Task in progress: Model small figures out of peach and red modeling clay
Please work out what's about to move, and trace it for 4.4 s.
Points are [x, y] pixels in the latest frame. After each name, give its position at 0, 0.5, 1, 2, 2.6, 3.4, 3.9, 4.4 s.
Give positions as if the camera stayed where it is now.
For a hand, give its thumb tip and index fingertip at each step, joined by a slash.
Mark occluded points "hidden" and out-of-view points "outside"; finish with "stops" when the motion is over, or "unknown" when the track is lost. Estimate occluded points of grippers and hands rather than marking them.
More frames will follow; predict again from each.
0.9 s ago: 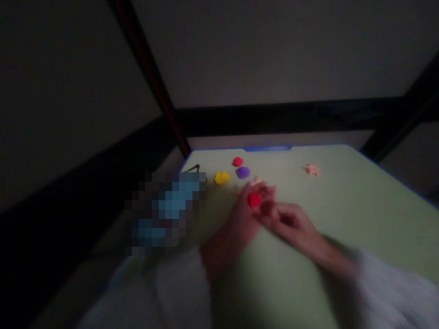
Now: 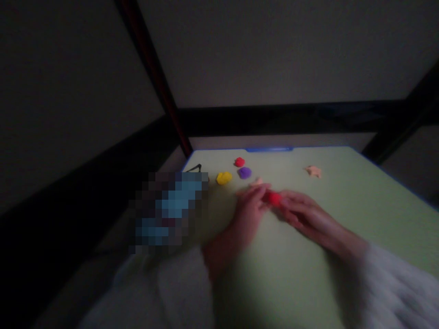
red clay mushroom cap: [274, 198] [284, 199] [284, 203] [283, 199] [282, 202] stops
left hand: [267, 190]/[269, 186] [276, 193]/[276, 191] [283, 202]/[278, 194] [280, 198]/[274, 190] [282, 201]/[283, 203] [283, 201]/[282, 207] [285, 204]/[285, 211] [282, 197]/[277, 206]
right hand: [280, 202]/[279, 204] [289, 197]/[289, 203] [288, 201]/[292, 209] [288, 200]/[286, 205] [288, 201]/[288, 207] [285, 202]/[285, 208] [285, 201]/[286, 208] [286, 199]/[290, 207]

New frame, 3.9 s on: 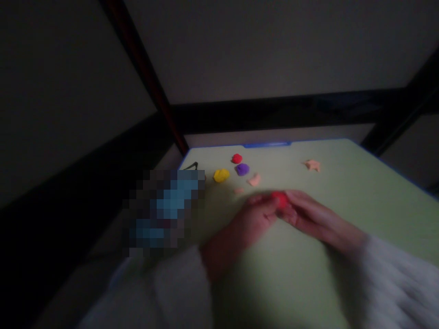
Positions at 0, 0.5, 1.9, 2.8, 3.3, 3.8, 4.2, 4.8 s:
red clay mushroom cap: [280, 199] [283, 199] [284, 198] [282, 198] [285, 199] [282, 198] [283, 195] [284, 190]
left hand: [284, 200]/[285, 206] [281, 193]/[276, 202] [277, 193]/[272, 201] [279, 195]/[278, 201] [281, 197]/[277, 202] [280, 196]/[280, 202] [281, 195]/[280, 200] [255, 181]/[251, 183]
right hand: [285, 197]/[286, 204] [285, 194]/[289, 203] [288, 195]/[287, 203] [287, 195]/[286, 200] [287, 195]/[288, 199] [287, 194]/[289, 201] [286, 192]/[290, 199] [290, 188]/[286, 188]

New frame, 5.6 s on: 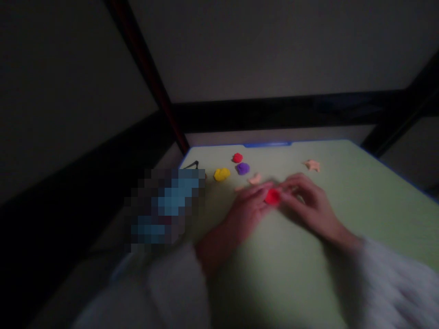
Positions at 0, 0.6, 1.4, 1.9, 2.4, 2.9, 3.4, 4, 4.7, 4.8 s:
red clay mushroom cap: [272, 196] [274, 206] [277, 202] [277, 204] [277, 203] [271, 191] [278, 197] [279, 192] [279, 196] [278, 196]
left hand: [268, 191]/[273, 185] [277, 196]/[272, 188] [278, 196]/[281, 197] [280, 197]/[282, 201] [279, 196]/[281, 199] [275, 197]/[270, 179] [273, 186]/[274, 192] [282, 198]/[281, 200] stops
right hand: [280, 196]/[280, 192] [275, 203]/[276, 206] [278, 198]/[275, 194] [282, 198]/[278, 203] [282, 197]/[276, 198] [289, 182]/[275, 189] [284, 194]/[282, 185] [285, 191]/[282, 190] stops

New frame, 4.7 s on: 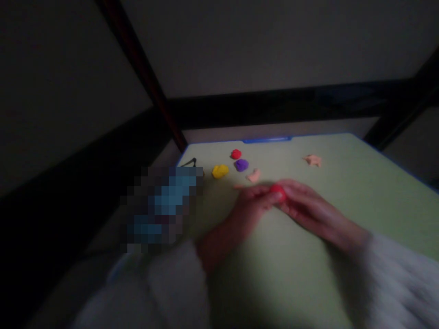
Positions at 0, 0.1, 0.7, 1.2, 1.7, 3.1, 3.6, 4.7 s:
left hand: [281, 193]/[281, 196] [281, 195]/[281, 199] [277, 190]/[272, 196] [277, 188]/[274, 191] [273, 187]/[269, 191] [275, 188]/[271, 191] [271, 182]/[268, 190] [276, 187]/[274, 191]

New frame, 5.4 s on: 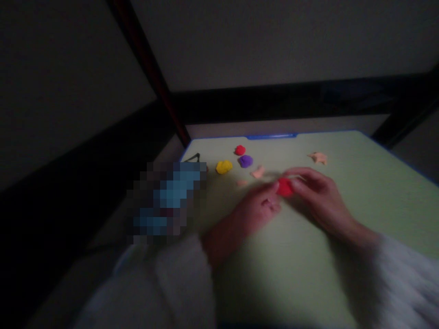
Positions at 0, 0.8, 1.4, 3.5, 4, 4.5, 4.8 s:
red clay mushroom cap: [285, 187] [275, 201] [274, 202] [278, 198] [277, 199] [282, 189] [295, 170]
left hand: [278, 183]/[279, 186] [271, 176]/[284, 191] [276, 184]/[279, 189] unknown
right hand: [289, 185]/[287, 175] [271, 213]/[265, 196] [272, 212]/[270, 198] [275, 207]/[274, 195] [274, 208]/[273, 193] [281, 198]/[280, 186] [298, 176]/[293, 169]

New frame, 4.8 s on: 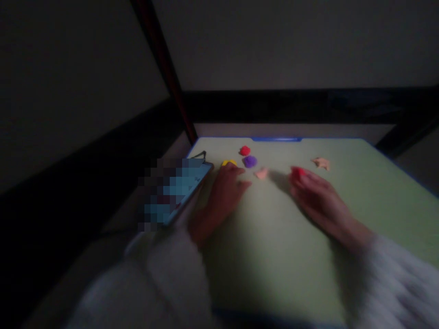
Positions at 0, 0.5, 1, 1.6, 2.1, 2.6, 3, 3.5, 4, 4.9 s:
red clay mushroom cap: [298, 173] [298, 172] [287, 185] [282, 192] stops
small peach clay stem: [245, 181] [245, 179] [283, 191] [280, 194] [278, 197] [279, 197] [279, 196] [280, 196] [280, 197] [276, 193]
left hand: [248, 183]/[249, 179] [247, 180]/[250, 180] [280, 194]/[280, 191] stops
right hand: [300, 179]/[296, 172] [303, 175]/[297, 173] [284, 196]/[286, 181] [283, 203]/[280, 188] [285, 201]/[282, 181] [290, 197]/[282, 184] [295, 192]/[284, 180] [291, 193]/[283, 180] [284, 196]/[283, 182] [281, 203]/[277, 182]

